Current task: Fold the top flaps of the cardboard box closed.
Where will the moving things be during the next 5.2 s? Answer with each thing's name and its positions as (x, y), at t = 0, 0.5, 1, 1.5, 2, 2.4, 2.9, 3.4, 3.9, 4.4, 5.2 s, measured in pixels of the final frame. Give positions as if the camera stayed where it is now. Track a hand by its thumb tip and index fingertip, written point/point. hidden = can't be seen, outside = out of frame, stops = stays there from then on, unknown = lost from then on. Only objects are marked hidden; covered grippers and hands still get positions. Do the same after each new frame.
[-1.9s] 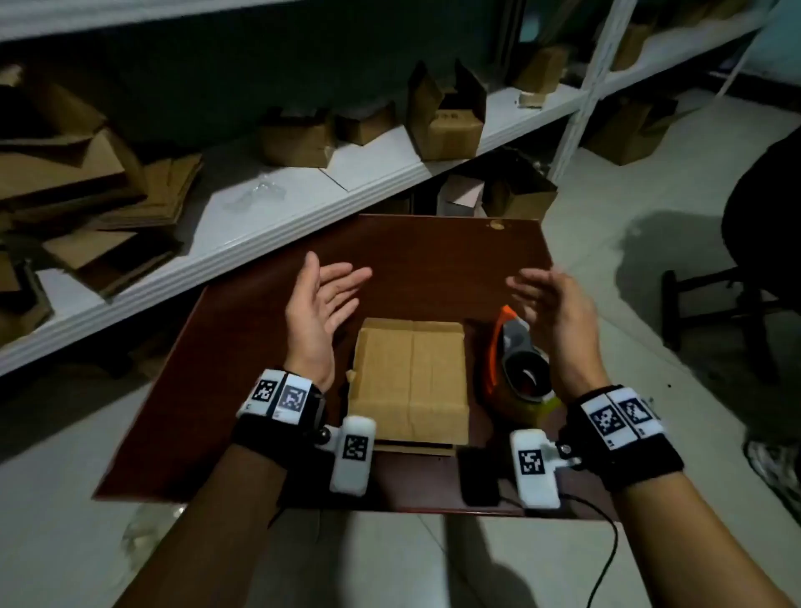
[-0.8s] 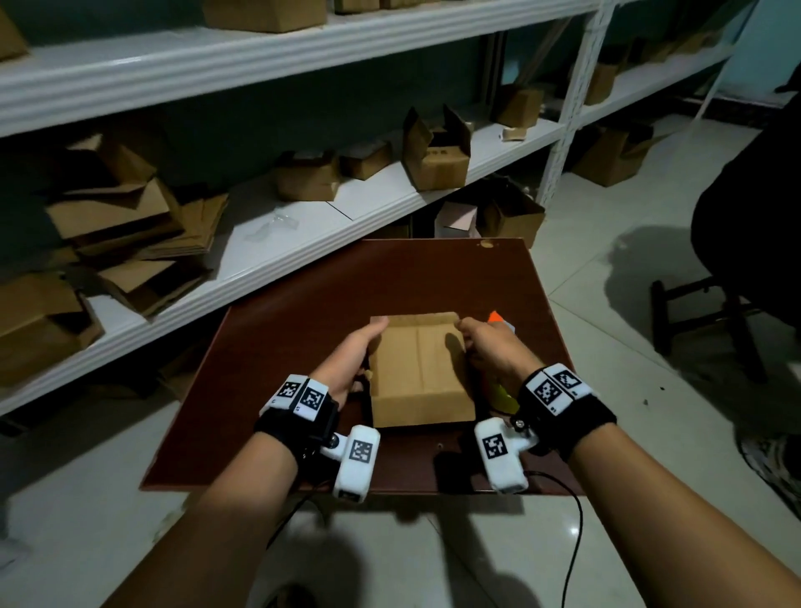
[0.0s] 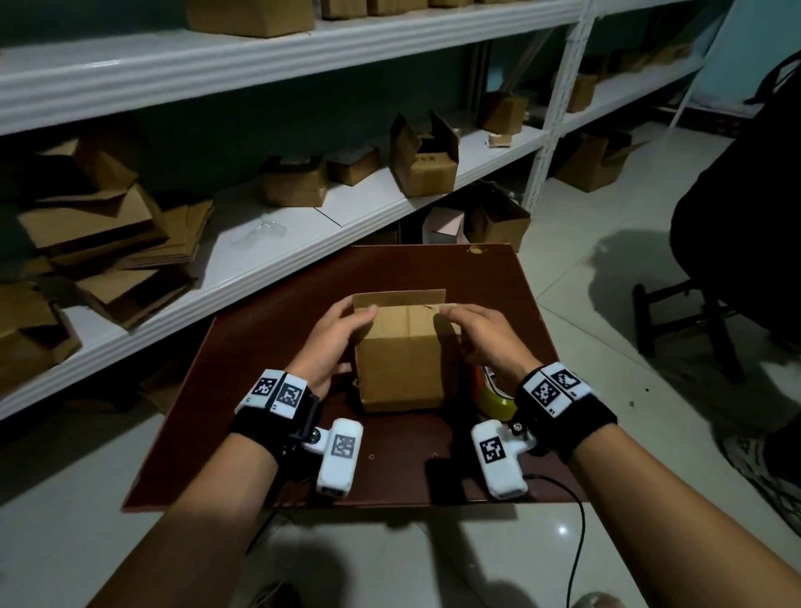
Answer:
small brown cardboard box: (404, 355) (411, 371) (414, 384) (416, 386) (417, 385) (418, 386) (418, 385) (419, 382) (423, 383) (425, 394) (419, 391)
orange tape dispenser with tape roll: (493, 385) (493, 385) (493, 385) (493, 385) (493, 385) (498, 366) (500, 356) (478, 320) (441, 301) (423, 334) (427, 331)
left hand: (378, 305)/(367, 295) (380, 352)/(359, 333) (384, 373)/(369, 367) (381, 373)/(369, 378) (410, 357)/(386, 368) (409, 362)/(384, 372) (408, 360)/(387, 371) (409, 359)/(392, 373) (413, 355)/(396, 370) (400, 364)/(396, 375) (360, 349)/(372, 337)
right hand: (446, 306)/(440, 309) (428, 345)/(451, 319) (439, 382)/(449, 345) (449, 360)/(458, 350) (455, 365)/(460, 354) (487, 371)/(507, 367) (496, 355)/(509, 356) (475, 280)/(491, 296) (477, 282)/(464, 286) (443, 304)/(435, 301) (447, 310)/(437, 301)

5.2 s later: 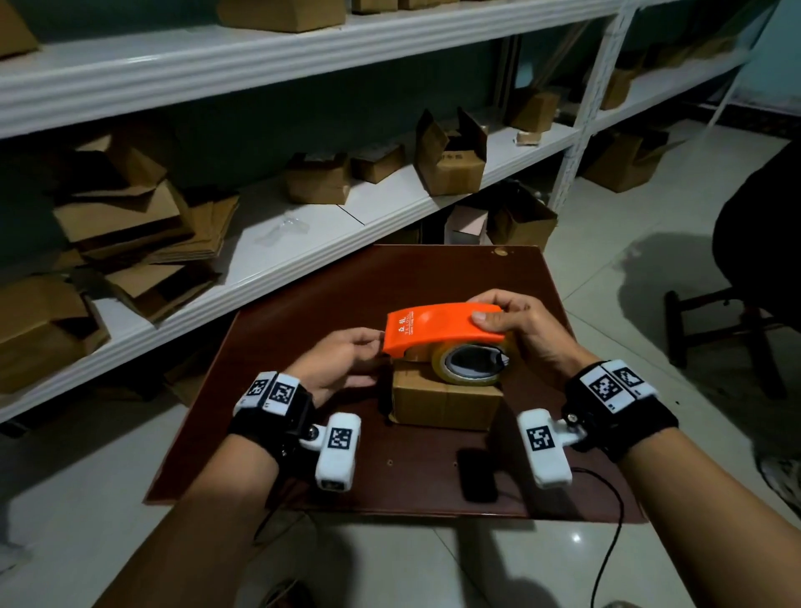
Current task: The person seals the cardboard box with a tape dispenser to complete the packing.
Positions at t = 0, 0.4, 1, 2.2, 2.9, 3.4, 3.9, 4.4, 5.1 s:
orange tape dispenser with tape roll: (456, 340) (454, 341) (454, 341) (445, 345) (439, 345) stops
left hand: (381, 352)/(394, 340) (397, 346)/(406, 343) (392, 328)/(397, 341) (361, 366)/(382, 356) (339, 366)/(347, 367) (375, 395)/(380, 395) (378, 396)/(377, 382) (389, 378)/(366, 364) (444, 380)/(434, 362)
right hand: (475, 316)/(464, 306) (473, 319)/(462, 307) (476, 318)/(463, 307) (469, 375)/(475, 341) (461, 369)/(468, 337) stops

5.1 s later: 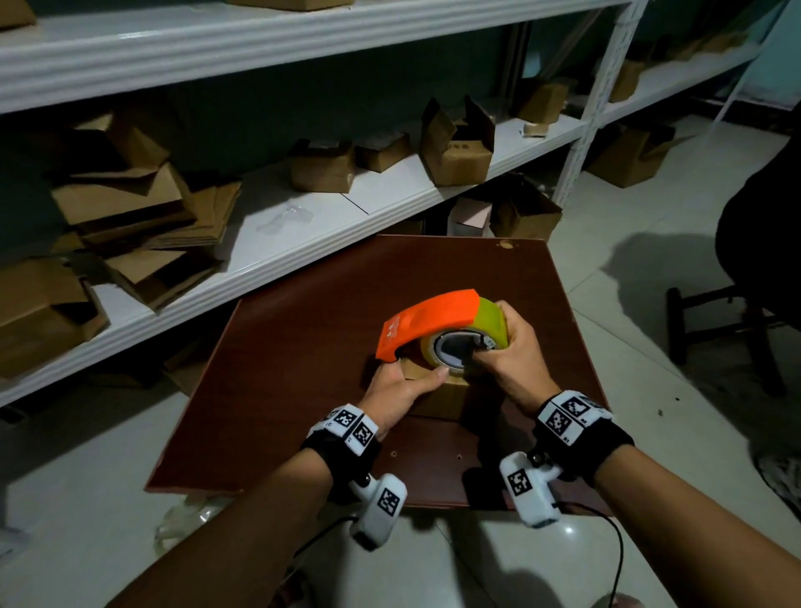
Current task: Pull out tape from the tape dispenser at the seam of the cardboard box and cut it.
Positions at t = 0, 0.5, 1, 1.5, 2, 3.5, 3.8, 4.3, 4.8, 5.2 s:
small brown cardboard box: (451, 394) (453, 396) (455, 392) (465, 388) (460, 377) (435, 371) (414, 372) (417, 377) (421, 376) (427, 370)
orange tape dispenser with tape roll: (448, 331) (446, 333) (438, 332) (467, 334) (552, 327) (514, 330) (485, 331) (491, 342) (494, 345) (537, 342)
left hand: (450, 372)/(440, 354) (456, 383)/(447, 374) (455, 379)/(448, 379) (450, 379)/(421, 334) (451, 378)/(421, 333) (403, 333)/(393, 322) (383, 339)/(388, 317) (470, 398)/(426, 315) (465, 397)/(429, 305) (462, 398)/(432, 311)
right hand: (465, 357)/(475, 325) (462, 362)/(473, 330) (431, 311)/(453, 326) (467, 317)/(493, 322) (561, 308)/(570, 315) (513, 318)/(530, 320) (485, 318)/(492, 321) (470, 317)/(492, 337) (488, 330)/(502, 341) (527, 317)/(548, 335)

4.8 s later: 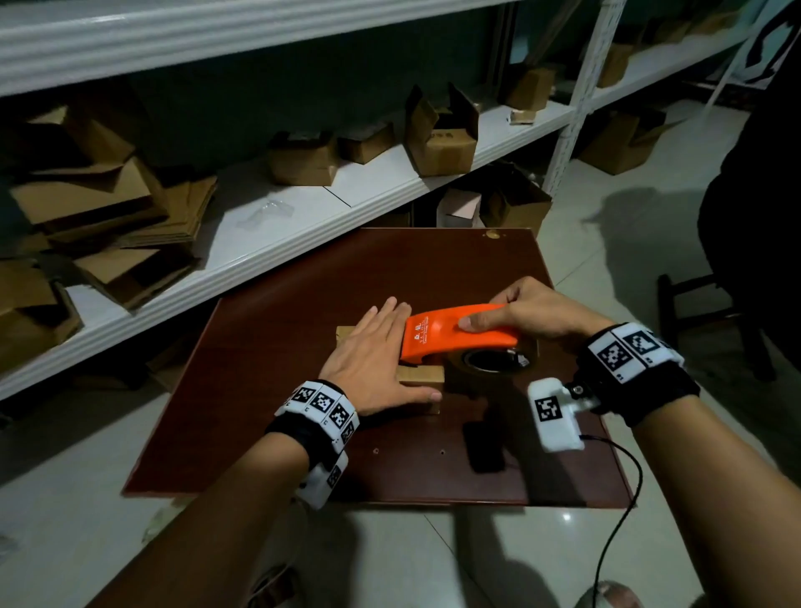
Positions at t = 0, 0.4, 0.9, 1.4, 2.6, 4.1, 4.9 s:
small brown cardboard box: (398, 371) (403, 365) (406, 365) (394, 363) (329, 347) stops
orange tape dispenser with tape roll: (472, 337) (520, 334) (548, 338) (539, 343) (471, 351) (463, 367) (486, 362)
left hand: (445, 391)/(409, 298) (443, 393)/(413, 304) (447, 392)/(417, 311) (453, 387)/(424, 316) (397, 347)/(397, 306) (407, 346)/(402, 310) (428, 357)/(399, 314)
right hand: (463, 322)/(482, 333) (505, 308)/(528, 325) (529, 318)/(554, 329) (521, 324)/(548, 335) (456, 338)/(500, 354) (460, 339)/(491, 337) (492, 319)/(521, 326)

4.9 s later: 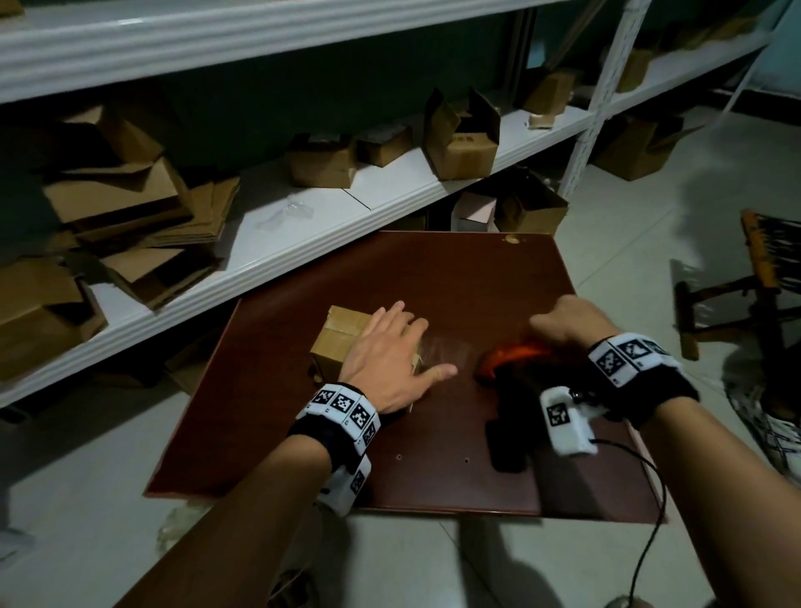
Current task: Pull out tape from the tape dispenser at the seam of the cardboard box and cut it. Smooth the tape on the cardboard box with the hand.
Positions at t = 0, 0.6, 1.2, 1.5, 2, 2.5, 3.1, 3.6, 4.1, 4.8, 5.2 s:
small brown cardboard box: (353, 350) (355, 349) (354, 347) (370, 338) (406, 332) stops
left hand: (456, 363)/(424, 319) (458, 371)/(426, 317) (455, 384)/(428, 317) (433, 390)/(435, 307) (414, 382)/(414, 294) (411, 380)/(414, 294) (398, 399)/(414, 294) (402, 405)/(414, 294) (428, 388)/(417, 295) (421, 370)/(418, 296) (407, 390)/(416, 295)
right hand: (519, 325)/(549, 334) (481, 328)/(504, 327) (438, 356)/(443, 342) (447, 372)/(447, 362) (434, 379)/(437, 374) (428, 386)/(435, 388) (415, 376)/(455, 365) (409, 374)/(444, 365) (418, 384)/(443, 349) (420, 348)/(425, 338) (419, 378)/(426, 344)

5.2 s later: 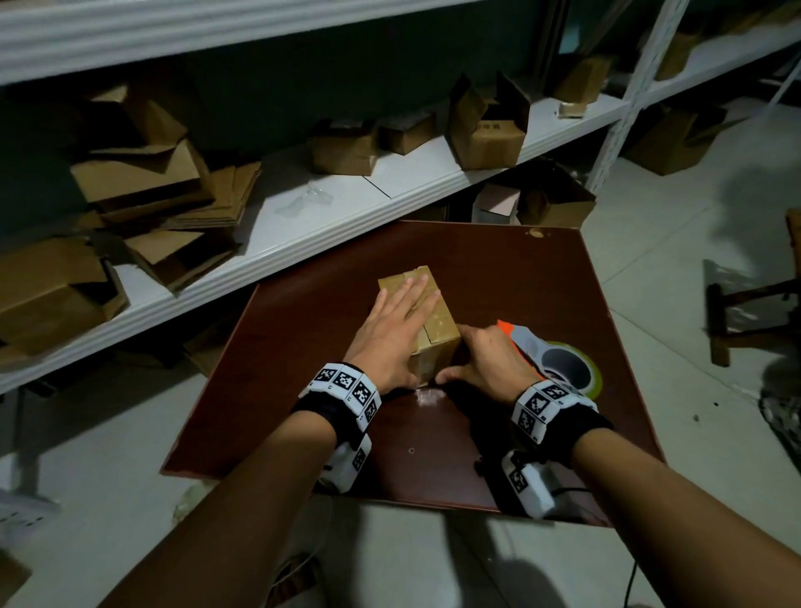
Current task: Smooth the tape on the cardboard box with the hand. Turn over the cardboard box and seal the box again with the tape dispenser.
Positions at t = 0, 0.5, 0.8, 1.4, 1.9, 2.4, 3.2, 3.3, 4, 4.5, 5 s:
small brown cardboard box: (423, 325) (420, 324) (421, 325) (408, 284) (430, 290) (440, 369) (446, 375) (447, 373) (444, 389) (448, 394) (458, 401)
orange tape dispenser with tape roll: (553, 362) (553, 362) (553, 362) (553, 362) (553, 362) (553, 362) (549, 369) (548, 370) (513, 289) (492, 285) (507, 281)
left hand: (421, 383)/(435, 287) (440, 347)/(435, 287) (442, 333)/(437, 288) (428, 285)/(350, 242) (419, 336)/(375, 278) (411, 405)/(408, 323) (441, 387)/(436, 347) (448, 390)/(429, 348) (445, 334)/(386, 334) (426, 323)/(385, 296) (468, 413)/(463, 329)
right hand: (435, 372)/(443, 338) (440, 341)/(450, 362) (444, 334)/(448, 361) (457, 290)/(438, 292) (488, 258)/(491, 252) (488, 371)/(488, 322) (515, 389)/(542, 365) (526, 382)/(547, 365) (517, 279)/(521, 295) (507, 268)/(512, 283) (518, 262)/(518, 276)

